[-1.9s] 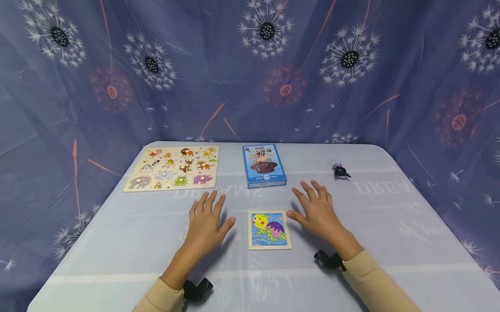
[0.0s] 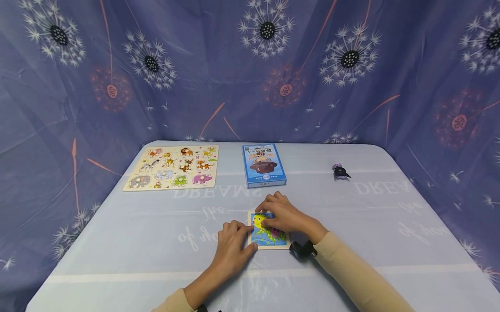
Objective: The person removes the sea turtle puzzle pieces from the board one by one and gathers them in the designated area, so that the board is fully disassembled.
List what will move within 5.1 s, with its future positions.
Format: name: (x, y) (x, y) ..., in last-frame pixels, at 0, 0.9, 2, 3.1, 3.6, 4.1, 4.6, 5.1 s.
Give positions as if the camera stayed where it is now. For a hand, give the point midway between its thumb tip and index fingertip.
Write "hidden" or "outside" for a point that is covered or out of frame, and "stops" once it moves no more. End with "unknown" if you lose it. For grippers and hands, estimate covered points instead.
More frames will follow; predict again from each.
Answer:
blue and yellow corner puzzle piece: (258, 220) (258, 220) (258, 220) (258, 220) (259, 219) (258, 218) (277, 213) (303, 210)
right hand: (259, 220) (257, 222) (257, 222) (259, 222) (259, 220) (258, 220) (280, 215) (308, 211)

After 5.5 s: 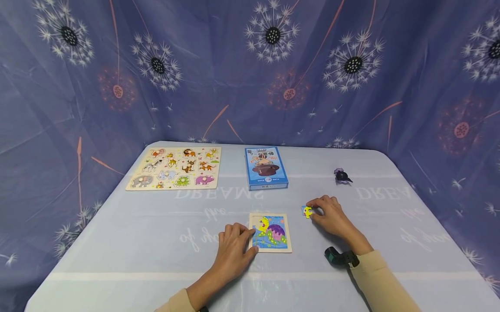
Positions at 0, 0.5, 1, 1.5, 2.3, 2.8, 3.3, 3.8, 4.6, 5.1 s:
blue and yellow edge puzzle piece: (270, 222) (270, 222) (270, 222) (270, 222) (270, 222) (269, 221) (268, 222) (269, 221) (274, 218) (312, 211)
left hand: (256, 241) (264, 240) stops
right hand: (312, 213) (305, 213) (274, 222) (267, 226) (268, 227) (267, 226) (270, 224) (271, 225) (277, 220) (316, 214)

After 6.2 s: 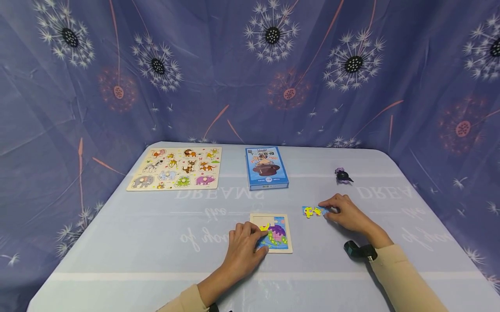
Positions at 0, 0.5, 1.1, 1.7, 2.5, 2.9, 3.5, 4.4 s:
left hand: (268, 243) (270, 242) (279, 243) stops
right hand: (325, 212) (325, 213) (323, 210) (284, 223) (278, 226) (279, 227) (280, 226) (283, 225)

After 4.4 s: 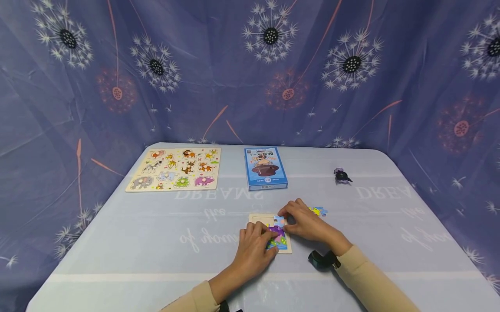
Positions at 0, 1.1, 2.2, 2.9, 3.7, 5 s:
blue corner puzzle piece with purple tab: (280, 221) (330, 211) stops
left hand: (277, 244) (278, 244) (278, 244) (256, 233) stops
right hand: (282, 225) (335, 212) (339, 213) (301, 222) (263, 235) (261, 237)

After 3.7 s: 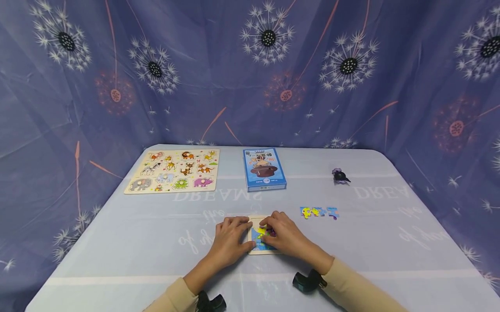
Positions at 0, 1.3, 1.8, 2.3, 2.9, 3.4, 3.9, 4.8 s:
blue puzzle piece with yellow turtle neck: (258, 233) (257, 234) (258, 234) (258, 233) (258, 233) (265, 228) (299, 223) (308, 224)
right hand: (262, 235) (260, 237) (260, 238) (261, 237) (260, 236) (270, 231) (304, 227) (314, 228)

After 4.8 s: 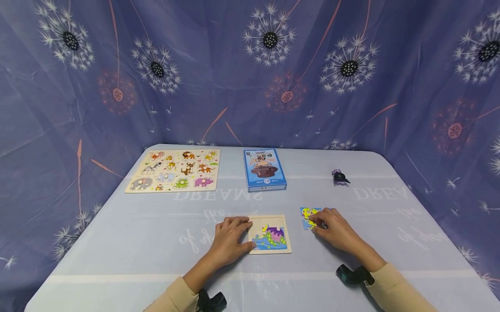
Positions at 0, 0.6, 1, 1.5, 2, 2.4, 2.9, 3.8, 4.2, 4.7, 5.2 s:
purple, yellow and green puzzle piece: (270, 233) (270, 233) (270, 233) (270, 233) (270, 232) (270, 232) (268, 231) (287, 227) (314, 223) (323, 226) (322, 226)
right hand: (314, 228) (305, 228) (287, 233) (272, 236) (271, 236) (271, 237) (271, 234) (291, 230) (319, 227) (329, 227) (327, 228)

